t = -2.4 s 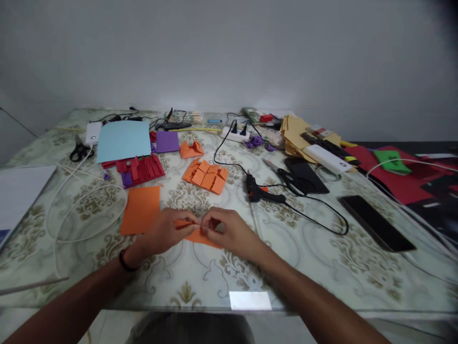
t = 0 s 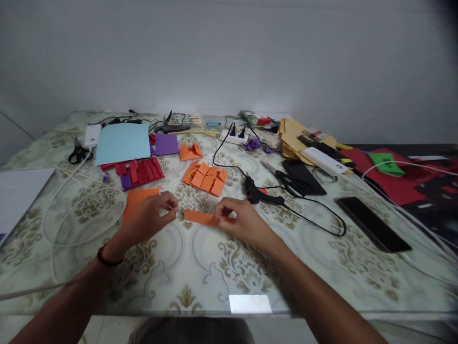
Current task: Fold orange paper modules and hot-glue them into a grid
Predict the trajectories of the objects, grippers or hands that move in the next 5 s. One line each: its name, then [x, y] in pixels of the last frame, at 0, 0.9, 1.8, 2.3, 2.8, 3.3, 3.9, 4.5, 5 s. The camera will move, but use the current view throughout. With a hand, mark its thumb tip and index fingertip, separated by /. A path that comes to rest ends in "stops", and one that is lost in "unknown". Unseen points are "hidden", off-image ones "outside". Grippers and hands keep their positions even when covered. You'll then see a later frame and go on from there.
orange folding paper: [205, 219] hidden [197, 220] [202, 222] [196, 221] [191, 221] [192, 226] [196, 239] [196, 239]
right hand: [220, 220]/[218, 222] [227, 213]/[226, 215] [202, 219]/[205, 226] [198, 224]/[204, 227] [204, 215]/[204, 219] [203, 219]/[206, 204] [205, 216]/[210, 218] [209, 216]/[202, 215] [205, 222]/[203, 216]

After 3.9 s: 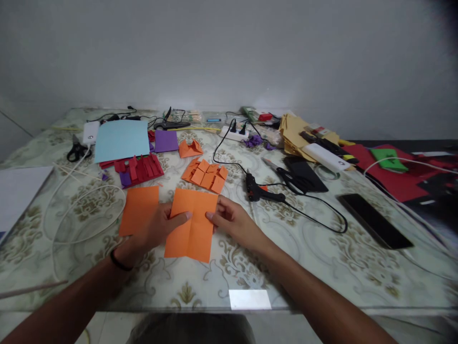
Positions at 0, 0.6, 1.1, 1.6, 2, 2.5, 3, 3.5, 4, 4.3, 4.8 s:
orange folding paper: [192, 224] [196, 236] [196, 237] [197, 236] [197, 233] [194, 241] [194, 243] [197, 248] [199, 250] [194, 241] [193, 235]
left hand: [193, 214]/[187, 222] [190, 217]/[193, 217] [187, 219]/[200, 218] [196, 221]/[196, 209] [195, 219]/[194, 212] [196, 223]/[195, 208] [197, 228]/[174, 228] [198, 229]/[178, 233] [199, 229]/[179, 234] [194, 220]/[174, 227] [192, 215]/[172, 223]
right hand: [205, 213]/[210, 216] [209, 214]/[202, 213] [205, 220]/[203, 214] [204, 218]/[203, 207] [201, 222]/[204, 211] [197, 227]/[202, 226] [197, 221]/[203, 228] [196, 221]/[204, 229] [197, 219]/[205, 229] [196, 225]/[210, 232] [198, 224]/[212, 234]

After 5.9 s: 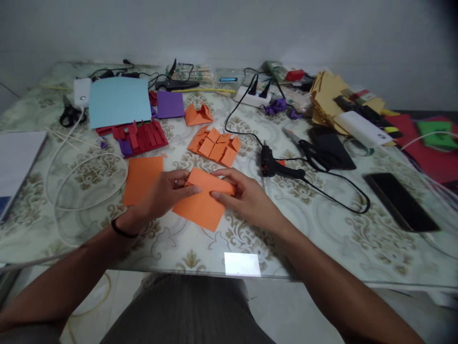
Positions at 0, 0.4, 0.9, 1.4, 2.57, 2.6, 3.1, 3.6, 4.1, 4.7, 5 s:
orange folding paper: [203, 199] [205, 200] [204, 200] [204, 201] [203, 204] [204, 203] [210, 200] [211, 198] [199, 207] [212, 209] [209, 205]
left hand: [205, 189]/[192, 190] [203, 193]/[194, 187] [194, 183]/[198, 185] [203, 195]/[205, 190] [202, 193]/[204, 196] [201, 194]/[204, 197] [189, 193]/[189, 195] [193, 195]/[206, 174] [195, 186]/[188, 194] [190, 189]/[204, 194] [188, 190]/[204, 192]
right hand: [210, 194]/[209, 177] [213, 194]/[212, 172] [225, 203]/[205, 189] [211, 193]/[209, 187] [211, 197]/[212, 199] [212, 198]/[212, 199] [220, 197]/[221, 198] [221, 184]/[222, 188] [214, 190]/[208, 184] [219, 190]/[211, 187] [227, 193]/[210, 190]

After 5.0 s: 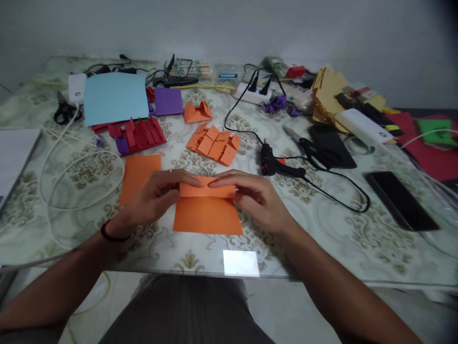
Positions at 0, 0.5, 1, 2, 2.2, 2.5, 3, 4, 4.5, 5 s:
orange folding paper: [208, 205] [203, 204] [203, 205] [206, 206] [202, 217] [202, 214] [201, 222] [203, 226] [201, 217] [200, 217]
left hand: [186, 190]/[202, 192] [197, 186]/[202, 177] [197, 186]/[201, 179] [201, 192]/[194, 197] [203, 201]/[183, 204] [204, 198]/[179, 199] [204, 203]/[181, 203] [206, 209]/[185, 209] unknown
right hand: [227, 192]/[209, 190] [211, 189]/[207, 176] [208, 192]/[208, 180] [208, 192]/[208, 184] [205, 196]/[206, 194] [207, 190]/[211, 195] [203, 193]/[212, 199] [203, 196]/[210, 201] stops

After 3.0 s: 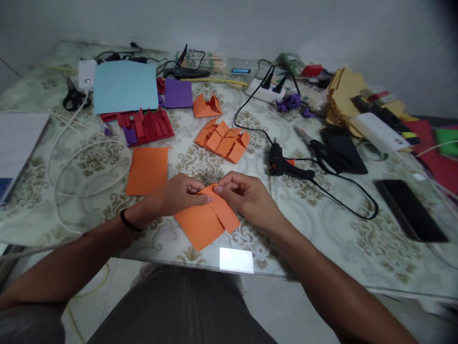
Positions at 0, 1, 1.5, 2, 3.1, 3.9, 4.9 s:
orange folding paper: [206, 216] [209, 220] [207, 211] [205, 211] [205, 213] [202, 205] [223, 201]
right hand: [211, 187]/[219, 194] [210, 190]/[217, 196] [210, 190]/[215, 195] [211, 191]/[215, 195] [217, 191]/[219, 192] [236, 185]/[238, 183] [231, 188]/[235, 189]

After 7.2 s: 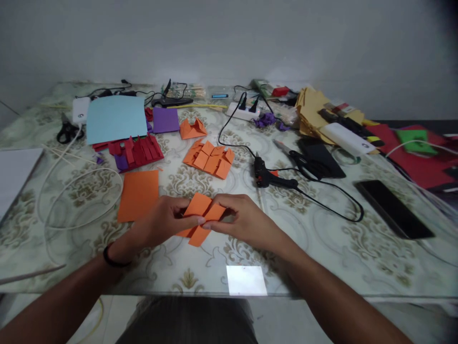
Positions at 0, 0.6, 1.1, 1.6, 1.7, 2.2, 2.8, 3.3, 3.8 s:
orange folding paper: [201, 218] [197, 212] [200, 219] [203, 227] [205, 229] [201, 219] [198, 214] [198, 214] [205, 224]
left hand: [201, 218]/[194, 225] [201, 210]/[197, 215] [200, 209]/[181, 219] [201, 217]/[181, 223] [202, 221]/[182, 225] [198, 209]/[181, 220] [198, 204]/[173, 212] [195, 203]/[173, 211] [201, 214]/[179, 220]
right hand: [201, 225]/[212, 221] [203, 209]/[212, 218] [202, 209]/[213, 218] [202, 206]/[215, 218] [202, 207]/[215, 220] [200, 213]/[217, 222] [200, 216]/[222, 220] [200, 217]/[217, 219] [203, 205]/[209, 214]

